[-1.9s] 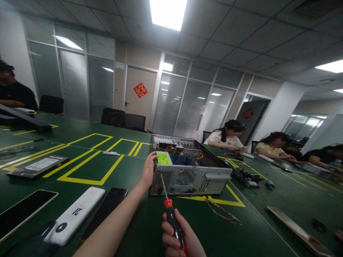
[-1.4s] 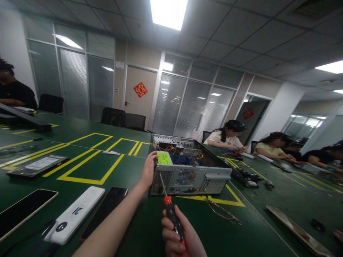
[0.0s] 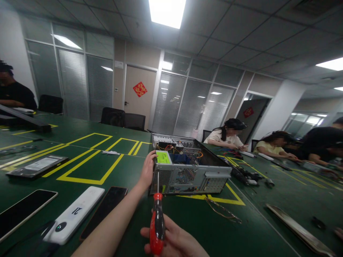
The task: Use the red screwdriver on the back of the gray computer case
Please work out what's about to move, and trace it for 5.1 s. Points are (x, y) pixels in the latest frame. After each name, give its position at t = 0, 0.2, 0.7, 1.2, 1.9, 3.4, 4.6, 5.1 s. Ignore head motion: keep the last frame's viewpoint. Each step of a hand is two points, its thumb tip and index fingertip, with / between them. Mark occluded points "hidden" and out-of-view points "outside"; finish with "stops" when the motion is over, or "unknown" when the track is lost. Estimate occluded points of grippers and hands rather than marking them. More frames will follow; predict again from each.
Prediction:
red and black screwdriver: (158, 211) (166, 209) (159, 212) (169, 210) (165, 211) (174, 210) (178, 209) (182, 204)
right hand: (166, 234)/(151, 217) (174, 217)/(157, 220) (172, 220)/(154, 212) (174, 215)/(163, 220) (172, 216)/(159, 211) (173, 205)/(165, 212) (184, 210)/(170, 207) (190, 208)/(174, 211)

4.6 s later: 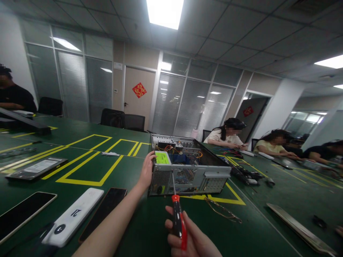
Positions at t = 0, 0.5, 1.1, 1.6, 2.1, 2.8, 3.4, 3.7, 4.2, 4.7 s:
red and black screwdriver: (177, 209) (181, 204) (169, 207) (178, 210) (168, 207) (159, 213) (158, 214) (158, 213) (164, 211) (168, 212)
right hand: (183, 210)/(170, 208) (189, 209)/(174, 212) (174, 220)/(164, 208) (182, 210)/(171, 212) (172, 219)/(165, 208) (164, 230)/(154, 213) (163, 232)/(153, 212) (163, 229)/(153, 212) (170, 214)/(157, 219) (174, 212)/(161, 221)

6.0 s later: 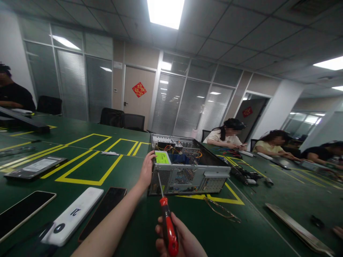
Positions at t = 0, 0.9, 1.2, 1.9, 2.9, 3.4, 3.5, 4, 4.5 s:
red and black screwdriver: (166, 212) (170, 212) (169, 211) (167, 211) (168, 212) (167, 212) (168, 212) (172, 211) (173, 211)
right hand: (167, 209)/(158, 219) (175, 212)/(164, 222) (172, 207)/(162, 217) (168, 207)/(158, 215) (170, 210)/(160, 216) (172, 212)/(161, 219) (174, 214)/(161, 219) (176, 213)/(166, 217) (177, 212)/(167, 216)

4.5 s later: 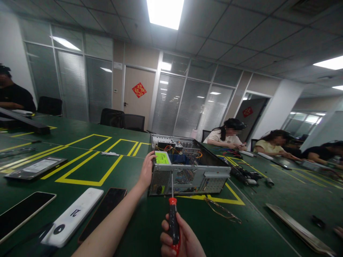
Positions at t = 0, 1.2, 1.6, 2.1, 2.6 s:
red and black screwdriver: (173, 212) (179, 211) stops
right hand: (178, 213)/(167, 217) (177, 206)/(173, 214) (184, 207)/(175, 216) (182, 202)/(175, 209) (182, 203)/(173, 210)

